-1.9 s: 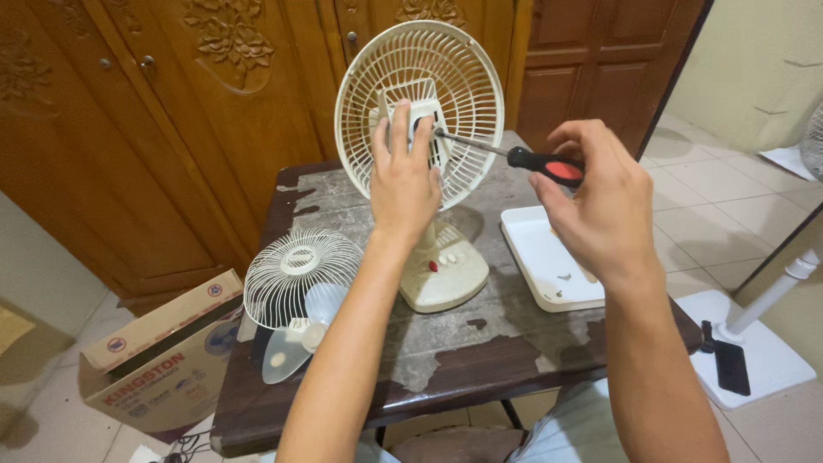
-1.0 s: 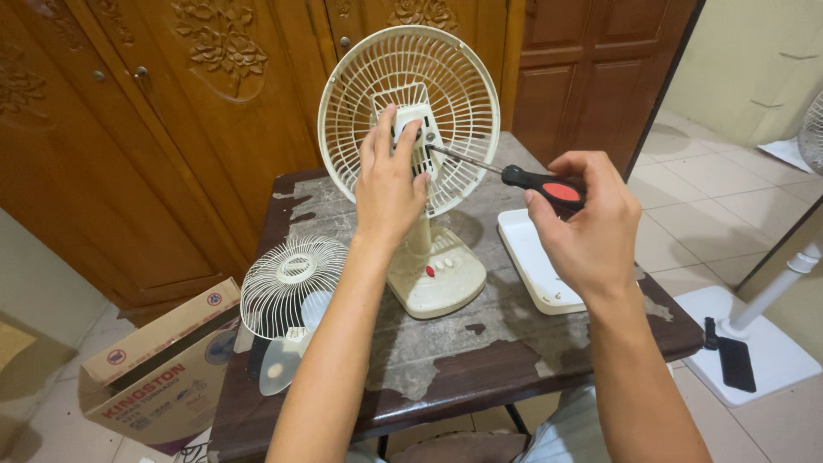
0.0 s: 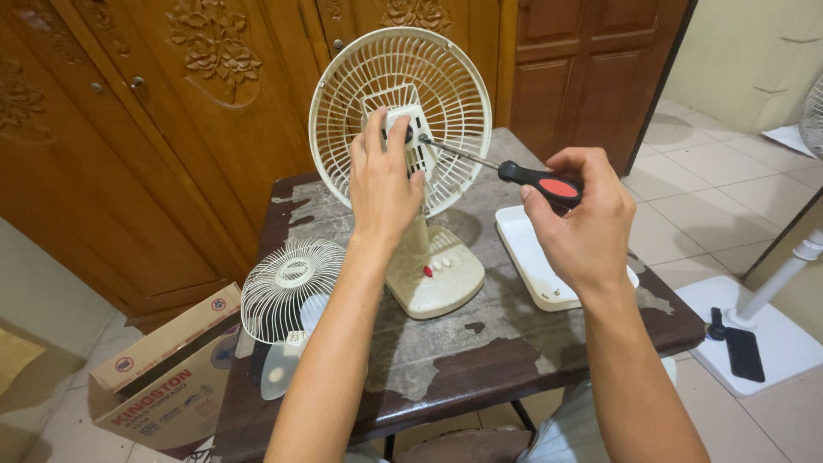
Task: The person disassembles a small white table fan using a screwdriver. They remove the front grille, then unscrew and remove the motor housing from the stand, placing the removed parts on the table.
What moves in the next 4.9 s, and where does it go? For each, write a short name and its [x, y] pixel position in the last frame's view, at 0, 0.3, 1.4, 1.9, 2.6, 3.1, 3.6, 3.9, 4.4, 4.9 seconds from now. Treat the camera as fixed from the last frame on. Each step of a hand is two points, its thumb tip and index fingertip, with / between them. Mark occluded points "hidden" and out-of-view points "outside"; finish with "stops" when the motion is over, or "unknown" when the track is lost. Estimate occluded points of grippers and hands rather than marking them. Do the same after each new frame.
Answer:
black and red screwdriver: [511, 172] [510, 172] [509, 174] [509, 172] [498, 172] [491, 167] [495, 166] [499, 167] [499, 178] [502, 174]
right hand: [529, 186]/[557, 165] [529, 186]/[557, 165] [526, 186]/[554, 162] [528, 184]/[555, 164] [512, 186]/[536, 158] [506, 187]/[528, 149] [506, 180]/[550, 127] [512, 170]/[544, 134] [511, 195]/[541, 155] [528, 193]/[550, 163]

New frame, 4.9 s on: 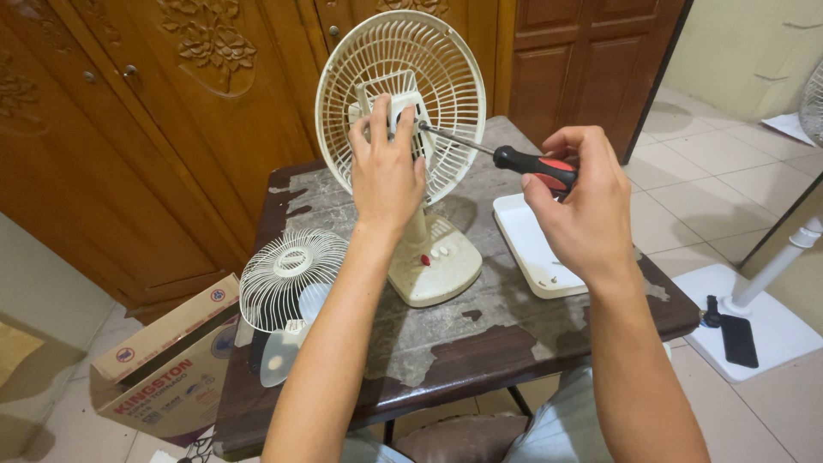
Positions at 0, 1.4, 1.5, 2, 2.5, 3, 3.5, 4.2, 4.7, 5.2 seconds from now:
left hand: [419, 165]/[410, 108] [418, 164]/[408, 106] [419, 164]/[407, 108] [419, 165]/[410, 109] [418, 164]/[408, 108] [417, 165]/[407, 108] [418, 165]/[408, 109] [418, 165]/[408, 109] [419, 160]/[410, 107] [420, 137]/[419, 137]

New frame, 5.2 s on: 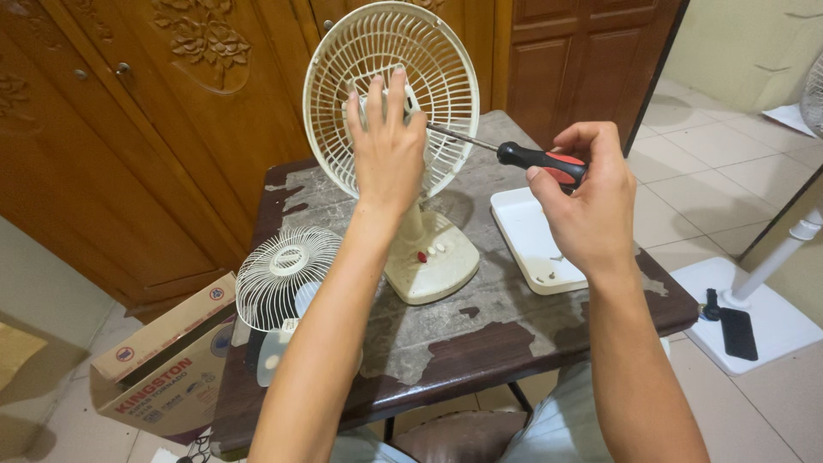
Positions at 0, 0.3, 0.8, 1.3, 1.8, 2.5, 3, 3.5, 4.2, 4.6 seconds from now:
black and red screwdriver: [509, 153] [509, 154] [511, 158] [582, 195] [669, 308] [507, 313] [464, 313] [449, 322] stops
rear fan grille with plastic hub: [391, 104] [392, 105] [390, 107] [398, 115] [398, 115] [398, 115] [398, 115] [398, 115] [400, 119] [407, 111]
small metal screw: hidden hidden hidden hidden hidden [569, 245] [549, 265] stops
left hand: [414, 130]/[413, 130] [407, 135]/[411, 123] [406, 126]/[403, 110] [462, 177]/[477, 156] [536, 246]/[538, 244] [557, 251]/[560, 247] [474, 251]/[472, 244] [431, 249]/[430, 243] [430, 256]/[406, 238] [460, 257]/[424, 235]
right hand: [537, 168]/[564, 141] [536, 168]/[565, 141] [539, 173]/[570, 145] [609, 216]/[646, 195] [705, 322]/[720, 300] [521, 323]/[525, 303] [489, 316]/[488, 297] [478, 325]/[482, 302] [475, 332]/[481, 307] [470, 337]/[470, 301]

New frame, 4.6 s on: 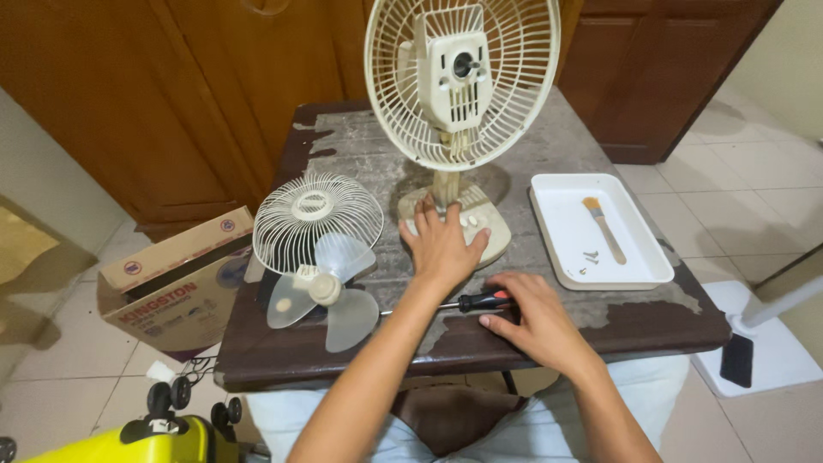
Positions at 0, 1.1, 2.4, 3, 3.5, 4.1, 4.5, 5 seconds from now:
white fan stand with motor: [446, 183] [452, 204] [436, 160] [432, 147] [440, 144] [440, 124] [436, 108] [430, 85]
rear fan grille with plastic hub: [462, 64] [471, 87] [451, 60] [444, 51] [444, 55] stops
white wire front grille: [316, 219] [329, 214] [321, 158] [319, 138] [342, 91] stops
translucent three-blade fan propeller: [324, 289] [332, 282] [328, 208] [326, 192] [339, 178] stops
white plastic tray: [599, 230] [599, 230] [599, 230] [599, 230] [578, 231] [530, 131] [506, 73] [495, 29]
left hand: [487, 234]/[452, 204] [353, 330]/[331, 242] [355, 244]/[323, 182] [351, 228]/[314, 171] [431, 209]/[399, 167] [456, 191]/[426, 160] stops
right hand: [486, 319]/[492, 281] [446, 289]/[444, 220] [412, 243]/[431, 194] [410, 224]/[431, 175] [526, 312]/[526, 276] [509, 218]/[498, 200] [490, 198]/[492, 167] [481, 351]/[476, 347]

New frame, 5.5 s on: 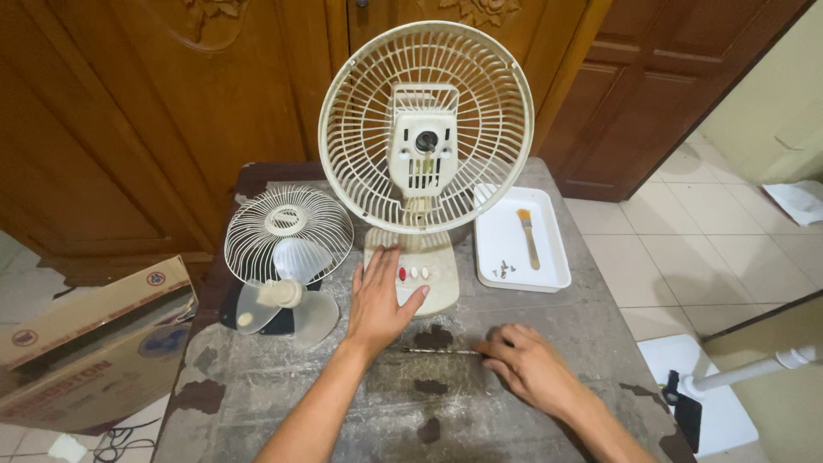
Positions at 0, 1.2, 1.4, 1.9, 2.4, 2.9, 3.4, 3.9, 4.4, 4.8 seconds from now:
black and red screwdriver: [473, 351] [450, 332] stops
white fan stand with motor: [417, 229] [417, 229] [417, 229] [417, 229] [417, 229] [417, 229] [417, 229] [417, 229] [417, 229] [419, 202]
rear fan grille with plastic hub: [426, 131] [422, 142] [430, 140] [442, 209] [343, 249] [283, 270] stops
left hand: [424, 289]/[394, 249] [350, 195]/[323, 157] [350, 198]/[323, 160] [345, 223]/[338, 181] [250, 266]/[258, 215] [207, 238]/[212, 216] [239, 237]/[230, 218] [270, 218]/[266, 196] [402, 238]/[388, 199] [429, 214]/[396, 188]
right hand: [483, 365]/[474, 346] [477, 200]/[495, 176] [485, 197]/[502, 173] [505, 234]/[506, 211] [433, 281]/[418, 238] [360, 281]/[349, 238] [347, 307]/[331, 261] [346, 295]/[337, 258] [428, 234]/[428, 221] [436, 240]/[426, 221]

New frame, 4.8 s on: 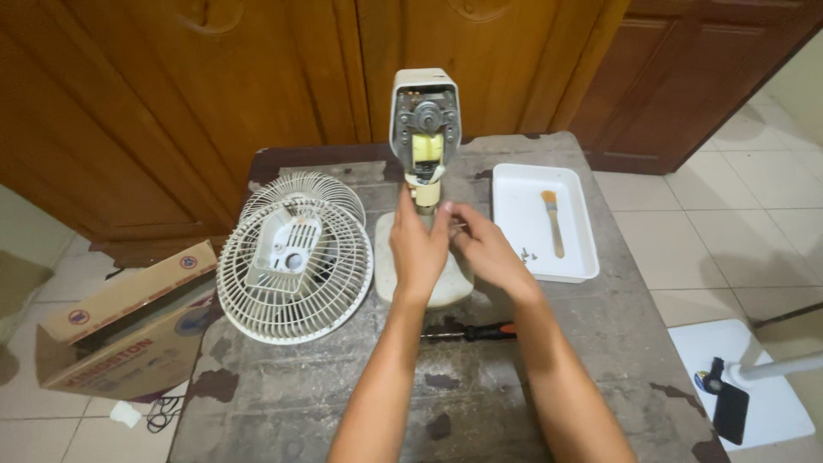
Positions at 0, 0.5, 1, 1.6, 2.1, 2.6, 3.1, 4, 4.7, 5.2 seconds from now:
white fan stand with motor: [426, 199] [437, 199] [449, 205] [454, 207] [468, 205] [468, 204] [469, 202] [496, 212] [494, 210] [450, 210]
left hand: [446, 204]/[409, 177] [449, 214]/[430, 185] [462, 226]/[451, 195] [465, 220]/[433, 198] [469, 217]/[454, 194] [457, 220]/[455, 197] [483, 203]/[443, 184] [470, 234]/[474, 194] [486, 225]/[472, 199] [460, 231]/[457, 202]
right hand: [454, 231]/[443, 211] [480, 227]/[468, 205] [492, 221]/[483, 198] [528, 193]/[536, 155] [530, 175]/[532, 152] [534, 177]/[538, 148] [541, 181]/[543, 158] [551, 220]/[560, 207] [545, 217]/[545, 182] [494, 246]/[494, 200]

